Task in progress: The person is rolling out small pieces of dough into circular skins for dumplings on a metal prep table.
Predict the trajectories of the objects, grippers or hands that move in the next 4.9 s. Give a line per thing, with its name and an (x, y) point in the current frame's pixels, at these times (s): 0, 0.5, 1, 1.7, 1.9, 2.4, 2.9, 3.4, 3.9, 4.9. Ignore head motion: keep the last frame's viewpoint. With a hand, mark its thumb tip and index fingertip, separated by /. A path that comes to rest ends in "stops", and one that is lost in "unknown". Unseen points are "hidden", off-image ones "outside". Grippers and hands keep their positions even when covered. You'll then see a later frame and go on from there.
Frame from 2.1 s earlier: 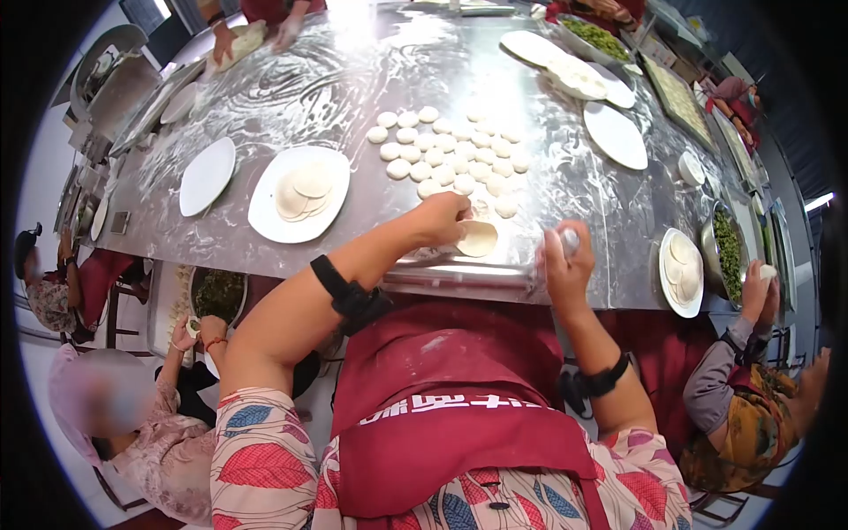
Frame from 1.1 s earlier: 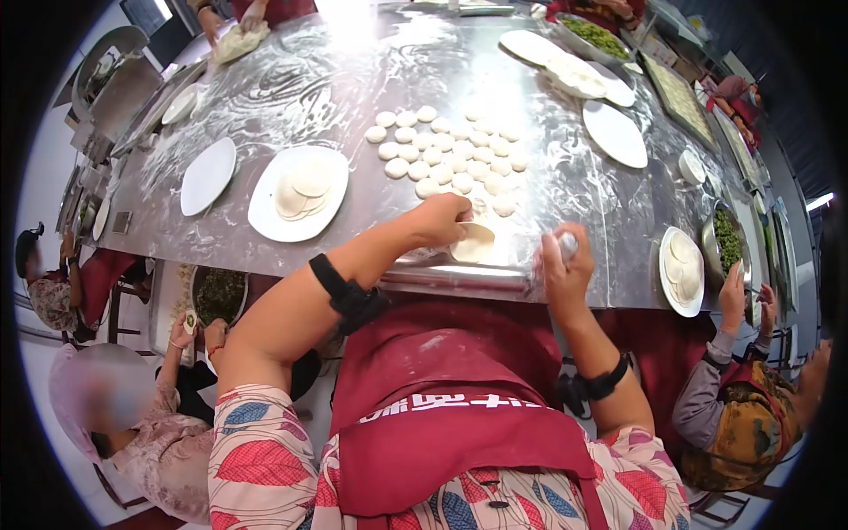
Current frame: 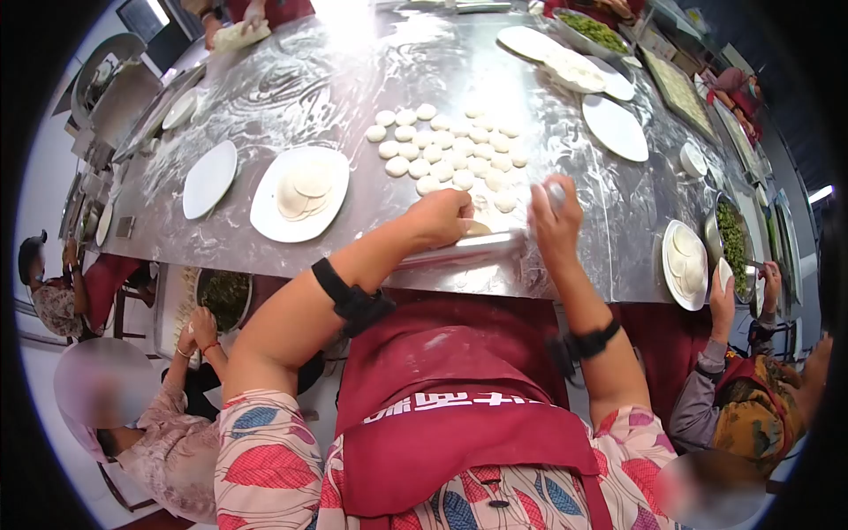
steel rolling pin with handle: (464, 249) (462, 279) (450, 271) (457, 266) (454, 268) (462, 273) (465, 250) (467, 270) (460, 277) (460, 278)
piece of dumpling dough: (474, 229) (464, 241) (338, 199) (300, 200) stops
piece of dumpling dough: (396, 166) (396, 166) (396, 166) (397, 165) (399, 170) (473, 229) (474, 226) (474, 241) (473, 237) (468, 236)
left hand: (465, 223)/(463, 221) (465, 226)/(457, 215) (338, 186)/(335, 176) (405, 167)/(384, 159) (406, 174)/(385, 163) (473, 221)/(470, 211) (465, 214)/(463, 213) (463, 221)/(462, 219) (460, 231)/(461, 226) (463, 225)/(455, 224)
right hand: (536, 187)/(543, 189) (549, 245)/(558, 242) (549, 233)/(556, 227) (547, 228)/(555, 224) (544, 228)/(554, 225) (547, 231)/(556, 230) (532, 188)/(542, 189) (545, 225)/(554, 224) (546, 235)/(555, 236) (545, 239)/(555, 239)

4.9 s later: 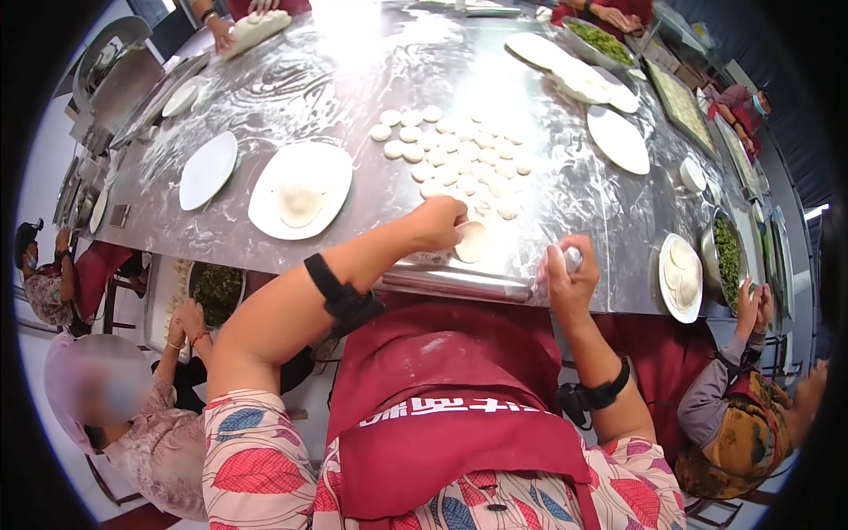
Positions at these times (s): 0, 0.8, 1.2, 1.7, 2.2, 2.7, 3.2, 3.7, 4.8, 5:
steel rolling pin with handle: (461, 282) (466, 250) (462, 243) (464, 245) (462, 244) (451, 274) (458, 273) (457, 276) (459, 280) (461, 283)
piece of dumpling dough: (470, 241) (485, 229) (489, 220) (490, 221) (480, 220) (385, 199) (340, 196) (303, 194) stops
piece of dumpling dough: (432, 189) (432, 189) (432, 189) (432, 189) (432, 189) (432, 189) (432, 189) (432, 191) (447, 178) (474, 238)
left hand: (465, 229)/(457, 228) (478, 221)/(473, 220) (476, 219)/(472, 216) (481, 222)/(479, 221) (474, 230)/(467, 226) (383, 195)/(384, 178) (390, 166)/(384, 166) (437, 190)/(420, 179) (449, 198)/(439, 186) (470, 230)/(470, 217)
right hand: (548, 247)/(558, 248) (535, 186)/(544, 186) (528, 176)/(538, 178) (533, 185)/(542, 184) (529, 178)/(538, 177) (550, 236)/(558, 237) (549, 239)/(558, 238) (548, 239)/(557, 238) (549, 249)/(559, 248) (550, 252)/(560, 251)

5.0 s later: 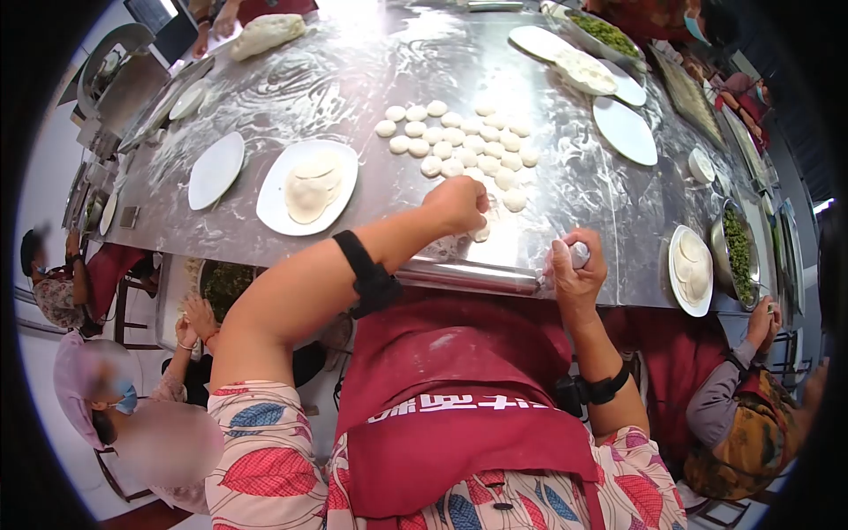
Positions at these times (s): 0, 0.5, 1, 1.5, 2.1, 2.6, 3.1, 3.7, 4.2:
steel rolling pin with handle: (466, 276) (470, 256) (469, 270) (470, 277) (464, 235) stops
piece of dumpling dough: (480, 231) (479, 234) (476, 241) (482, 242) (482, 212) (483, 209) (489, 212) (495, 215) (498, 207)
left hand: (476, 222)/(476, 210) (471, 219)/(469, 216) (471, 226)/(470, 221) (486, 229)/(489, 221) (477, 214)/(470, 209) (472, 212)/(465, 209) (479, 213)/(472, 209) (484, 215)/(477, 211) (484, 212)/(480, 207)
right hand: (556, 243)/(565, 242) (548, 204)/(557, 204) (554, 226)/(563, 228) (555, 246)/(566, 246) (531, 166)/(539, 167) (526, 163)/(536, 164) (534, 169)/(544, 172) (532, 167)/(544, 167) (528, 161)/(538, 161)

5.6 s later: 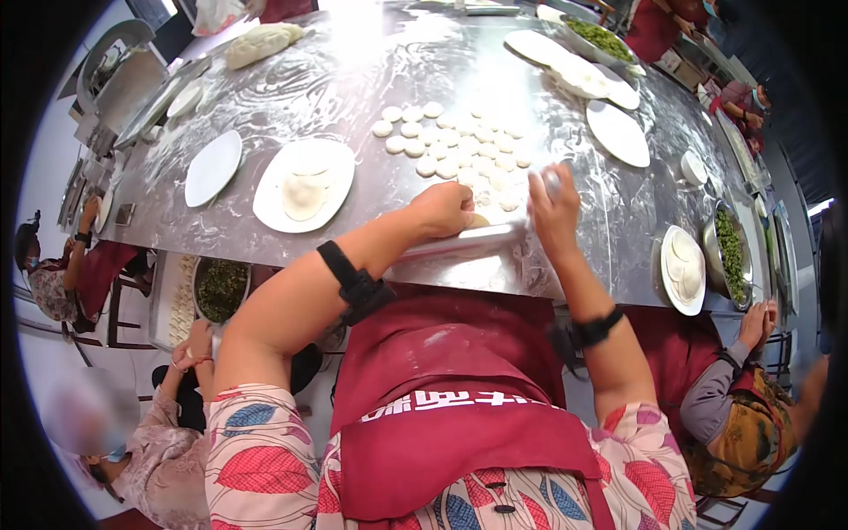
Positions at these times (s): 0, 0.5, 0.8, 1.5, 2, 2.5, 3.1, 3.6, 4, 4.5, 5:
steel rolling pin with handle: (461, 240) (462, 272) (451, 272) (457, 270) (463, 272) (469, 240) (464, 270) (464, 265) (464, 274) stops
piece of dumpling dough: (476, 221) (469, 233) (407, 217) (293, 188) stops
piece of dumpling dough: hidden hidden hidden (434, 189) (467, 213) (487, 219) (477, 235) (480, 242) (480, 239) (481, 233) (482, 232)
left hand: (468, 216)/(464, 214) (473, 231)/(466, 213) (405, 206)/(404, 195) (436, 194)/(427, 186) (467, 204)/(461, 194) (480, 219)/(476, 217) (470, 225)/(468, 224) (470, 229)/(468, 228) (471, 225)/(469, 218) (474, 223)/(471, 219) (478, 220)/(472, 218)
right hand: (534, 175)/(543, 176) (551, 233)/(560, 232) (550, 231)/(559, 230) (548, 230)/(557, 232) (548, 236)/(558, 237) (533, 184)/(542, 184) (548, 228)/(558, 229) (546, 222)/(557, 223) (549, 233)/(560, 233) stops

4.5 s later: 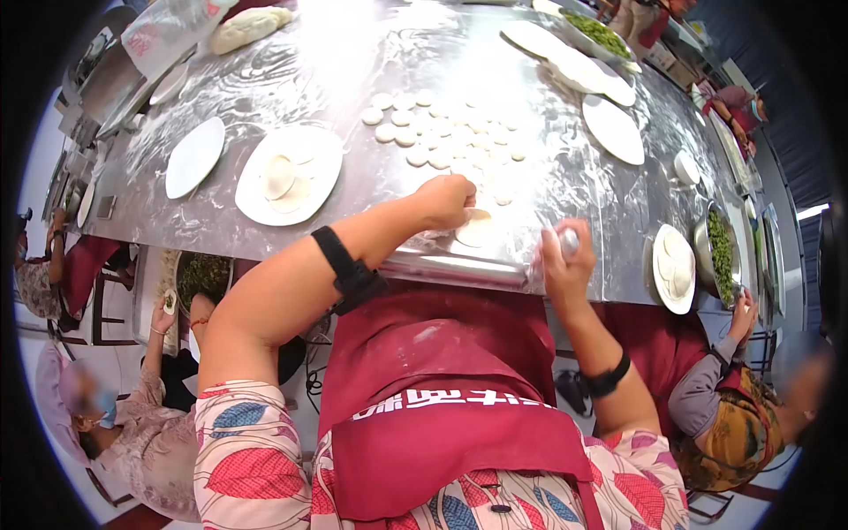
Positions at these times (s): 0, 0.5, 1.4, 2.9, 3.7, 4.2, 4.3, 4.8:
steel rolling pin with handle: (457, 269) (457, 271) (457, 241) (446, 262) (453, 262) (462, 270) (461, 266) (456, 252)
piece of dumpling dough: (474, 228) (475, 226) (480, 218) (315, 163) stops
piece of dumpling dough: (371, 117) (371, 117) (371, 117) (371, 117) (373, 113) (487, 204) (476, 214) (466, 227)
left hand: (467, 216)/(463, 212) (471, 214)/(464, 212) (475, 211)/(472, 207) (326, 144)/(315, 140) (380, 124)/(370, 109) (482, 198)/(481, 190) (468, 204)/(472, 201) (457, 212)/(458, 206)
right hand: (544, 228)/(555, 231) (544, 232)/(555, 232) (535, 185)/(546, 186) (545, 222)/(554, 223) (544, 227)/(555, 226) (546, 231)/(557, 234) (546, 226)/(557, 229) (544, 200)/(555, 202)

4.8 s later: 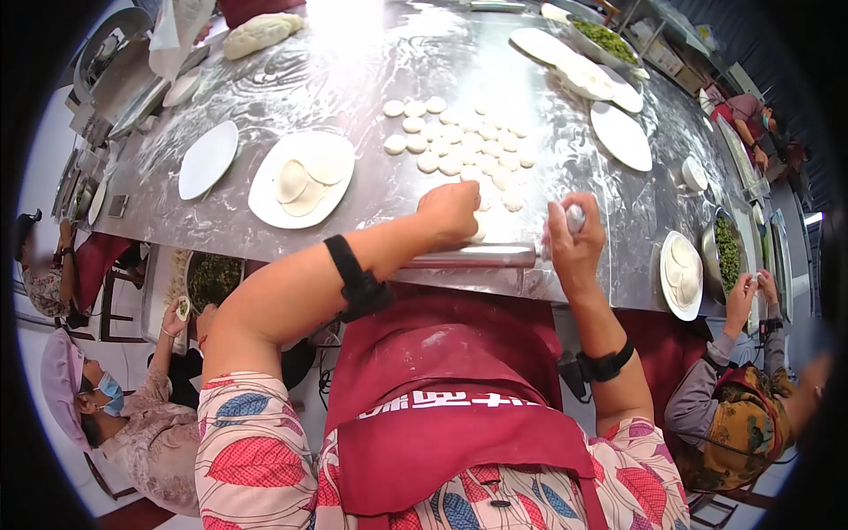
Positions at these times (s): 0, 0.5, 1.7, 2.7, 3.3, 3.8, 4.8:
steel rolling pin with handle: (464, 256) (466, 252) (463, 270) (464, 260) (461, 239) (461, 237) (462, 245)
piece of dumpling dough: (474, 232) (480, 232) (484, 231) (488, 236) (492, 217) (491, 214) (476, 220)
left hand: (466, 217)/(467, 211) (470, 225)/(465, 224) (475, 229)/(473, 227) (482, 231)/(476, 228) (485, 216)/(481, 212) (480, 214)/(475, 210) (476, 219)/(467, 216)
right hand: (551, 205)/(561, 208) (545, 198)/(555, 199) (550, 219)/(562, 221) (549, 213)/(560, 213) (535, 173)/(547, 173) (532, 168)/(545, 168) (544, 183)/(555, 187)

